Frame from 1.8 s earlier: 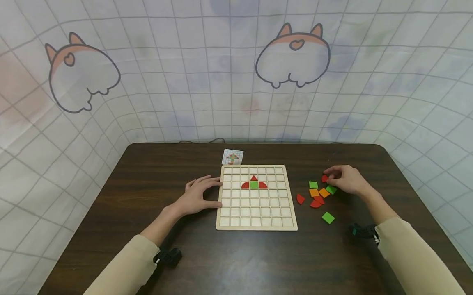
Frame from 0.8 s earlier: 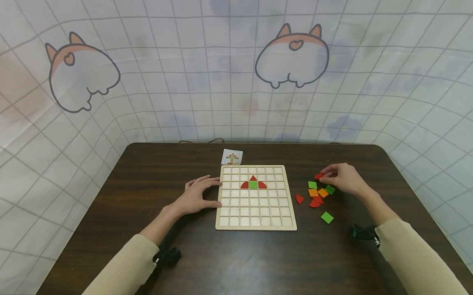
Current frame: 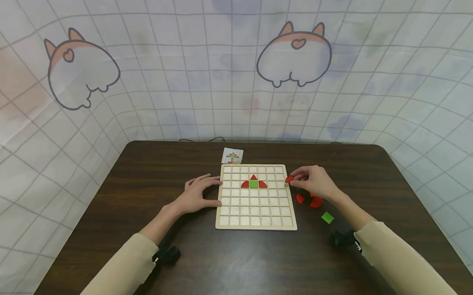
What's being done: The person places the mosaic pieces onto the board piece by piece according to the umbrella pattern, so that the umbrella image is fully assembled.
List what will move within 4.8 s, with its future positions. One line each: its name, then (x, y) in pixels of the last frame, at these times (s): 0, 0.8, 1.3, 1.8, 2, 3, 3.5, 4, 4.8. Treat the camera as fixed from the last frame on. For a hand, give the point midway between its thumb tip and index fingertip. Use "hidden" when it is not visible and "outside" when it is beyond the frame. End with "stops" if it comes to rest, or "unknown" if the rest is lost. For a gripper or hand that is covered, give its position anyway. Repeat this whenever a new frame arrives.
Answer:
red quarter-circle tile: (289, 179) (270, 186) (256, 190) (243, 192) (237, 193) stops
right hand: (288, 179) (270, 185) (256, 190) (244, 192) (239, 192) (238, 191) (254, 184) (279, 181) (309, 180)

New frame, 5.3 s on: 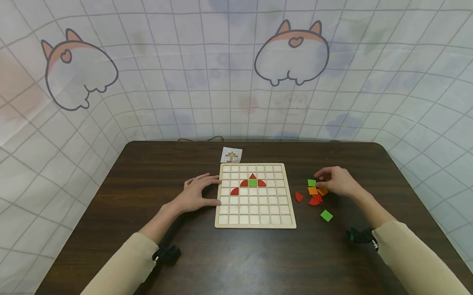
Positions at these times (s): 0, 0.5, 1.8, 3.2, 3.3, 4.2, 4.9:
green square tile: (312, 183) (310, 183) (309, 177) (285, 176) (281, 178) (254, 186) (245, 189)
right hand: (311, 180) (308, 181) (307, 176) (284, 177) (280, 178) (254, 186) (245, 188)

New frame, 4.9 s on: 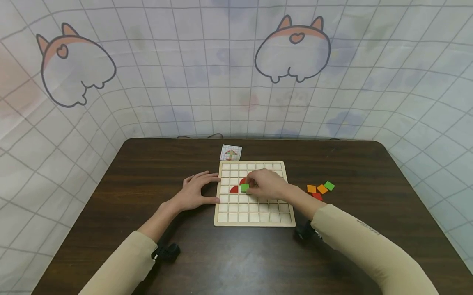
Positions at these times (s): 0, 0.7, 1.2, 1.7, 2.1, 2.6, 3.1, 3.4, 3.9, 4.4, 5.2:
orange square tile: (311, 188) (311, 188) (311, 188) (311, 188) (311, 188) (311, 188) (308, 184) (307, 179) (308, 179) (306, 176) (285, 178)
right hand: (244, 187) (243, 188) (253, 188) (276, 187) (291, 184) (304, 183) (305, 180) (303, 177) (305, 179) (304, 176) (283, 180)

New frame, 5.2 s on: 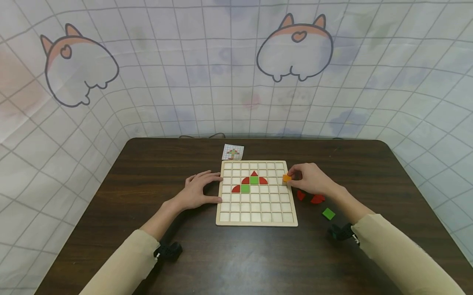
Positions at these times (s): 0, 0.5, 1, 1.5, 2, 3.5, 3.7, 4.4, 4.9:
orange square tile: (287, 178) (273, 182) (262, 186) (257, 188) stops
right hand: (285, 179) (272, 183) (261, 185) (255, 187) (254, 187) (312, 182) (318, 181) (329, 185) (333, 183)

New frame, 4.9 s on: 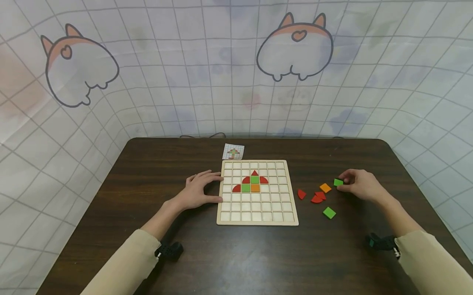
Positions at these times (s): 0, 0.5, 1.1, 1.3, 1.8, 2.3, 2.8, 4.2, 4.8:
green square tile: (338, 183) (336, 181) (319, 179) (312, 180) (296, 180) (282, 182) (269, 186) (265, 188) (265, 188)
right hand: (333, 182) (331, 181) (315, 180) (308, 181) (294, 181) (279, 183) (267, 186) (287, 181) (298, 188)

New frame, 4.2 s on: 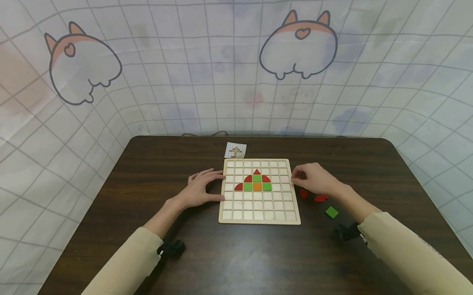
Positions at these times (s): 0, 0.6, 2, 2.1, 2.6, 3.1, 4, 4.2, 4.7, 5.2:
red quarter-circle tile: hidden hidden (321, 193) (322, 192) (321, 187) (318, 186) (312, 181) (312, 182) (311, 180) (305, 178)
right hand: (289, 180) (300, 187) (317, 192) (317, 191) (317, 187) (315, 181) (311, 183) (309, 181) (307, 181) (300, 179)

